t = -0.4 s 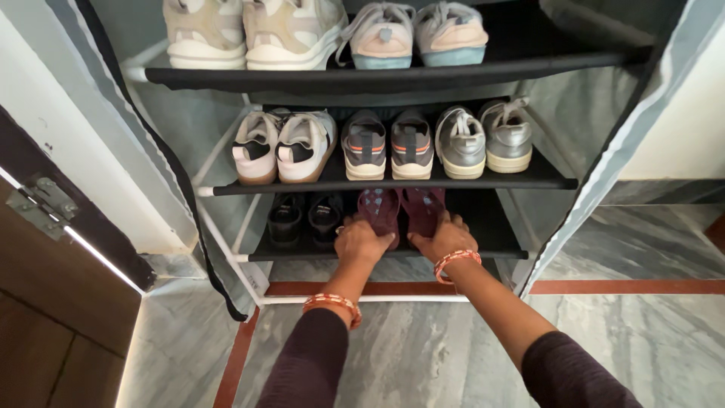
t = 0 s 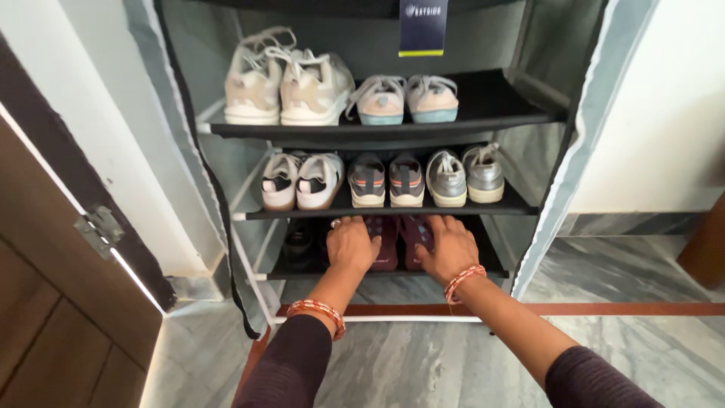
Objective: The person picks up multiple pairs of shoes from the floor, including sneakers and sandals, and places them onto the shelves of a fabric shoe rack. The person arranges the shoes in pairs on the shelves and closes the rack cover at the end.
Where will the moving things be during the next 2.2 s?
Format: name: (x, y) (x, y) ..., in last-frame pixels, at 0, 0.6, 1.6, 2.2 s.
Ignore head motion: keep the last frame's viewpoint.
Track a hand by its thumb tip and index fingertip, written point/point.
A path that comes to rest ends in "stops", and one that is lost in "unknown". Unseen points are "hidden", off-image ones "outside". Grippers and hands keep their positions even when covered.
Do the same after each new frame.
left hand: (378, 239)/(357, 223) (333, 181)/(308, 141) (222, 19)/outside (218, 73)/outside
right hand: (418, 250)/(429, 216) (420, 205)/(424, 144) (475, 15)/outside (452, 73)/outside

